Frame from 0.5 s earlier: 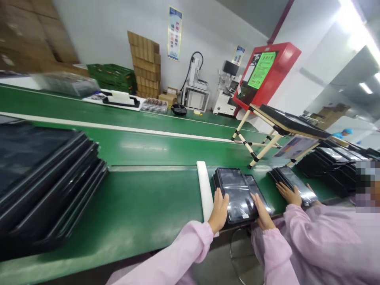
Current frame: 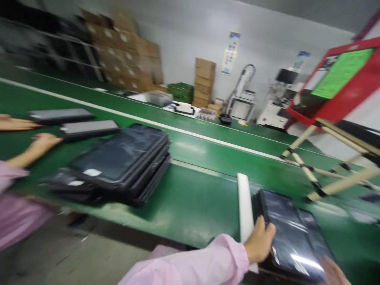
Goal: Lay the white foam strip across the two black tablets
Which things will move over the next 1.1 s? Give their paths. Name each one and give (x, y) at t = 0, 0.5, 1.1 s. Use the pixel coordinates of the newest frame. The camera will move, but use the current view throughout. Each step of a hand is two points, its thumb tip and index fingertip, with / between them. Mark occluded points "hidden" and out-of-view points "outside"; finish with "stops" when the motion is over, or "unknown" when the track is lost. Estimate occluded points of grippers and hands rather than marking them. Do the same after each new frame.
black tablet: (286, 235) (216, 227) hidden
left hand: (276, 226)/(267, 218) (157, 274)/outside (34, 216)/(36, 229)

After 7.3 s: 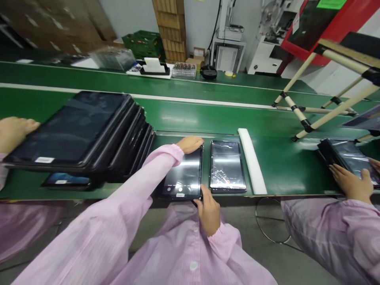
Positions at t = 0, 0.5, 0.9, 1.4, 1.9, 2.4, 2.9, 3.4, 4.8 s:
white foam strip: (252, 160) (252, 160) (252, 160) (252, 160) (252, 160) (252, 160) (249, 155) (209, 154) (204, 157)
left hand: (201, 141)/(204, 145) (169, 165)/(165, 150) (171, 196)/(157, 176) (167, 194)/(154, 176) (167, 193)/(154, 176) (160, 186)/(156, 175) (162, 166)/(165, 168) (164, 161)/(168, 166) (161, 160)/(162, 161)
right hand: (198, 197)/(200, 184) (230, 189)/(230, 179) (227, 188)/(233, 175) (231, 191)/(245, 168) (227, 189)/(240, 167) (222, 180)/(217, 174) (248, 160)/(255, 156) (223, 163)/(216, 152) (247, 162)/(248, 160)

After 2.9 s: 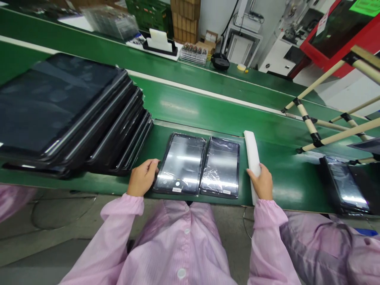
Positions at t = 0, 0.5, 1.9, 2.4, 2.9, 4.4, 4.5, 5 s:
white foam strip: (253, 162) (212, 157) (205, 158) (210, 158) (206, 157) stops
left hand: (157, 162)/(160, 163) (160, 157)/(164, 162) (157, 155)/(158, 155) (155, 154)/(158, 153) (174, 185)/(155, 161) (154, 170)/(156, 164) (155, 170)/(156, 164) (160, 180)/(160, 169)
right hand: (252, 168)/(259, 164) (226, 168)/(221, 156) (250, 170)/(250, 167) (249, 167)/(253, 163) (244, 182)/(251, 175) (227, 185)/(241, 173) (224, 183)/(240, 172) (233, 184)/(241, 175)

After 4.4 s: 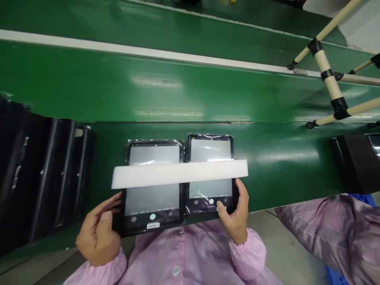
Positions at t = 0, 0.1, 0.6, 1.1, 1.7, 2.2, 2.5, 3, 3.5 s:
white foam strip: (181, 173) (181, 173) (181, 173) (181, 173) (181, 173) (182, 176) (187, 179) (222, 149) (267, 158)
black tablet: (154, 186) (154, 186) (154, 186) (154, 186) (154, 186) (154, 186) (154, 186) (155, 180) (208, 181)
left hand: (110, 210)/(113, 196) (110, 210)/(113, 197) (119, 227)/(112, 213) (157, 242)/(166, 229) (109, 205)/(105, 189) (116, 213)/(110, 189) (147, 228)/(112, 206) (145, 209)/(119, 187) (190, 208)/(180, 190)
right hand: (220, 200)/(237, 181) (216, 199)/(237, 179) (228, 199)/(238, 181) (230, 200)/(237, 182) (251, 188)/(254, 176) (242, 164)/(245, 150) (251, 168)/(249, 157) (254, 184)/(247, 173) (298, 182)/(288, 172)

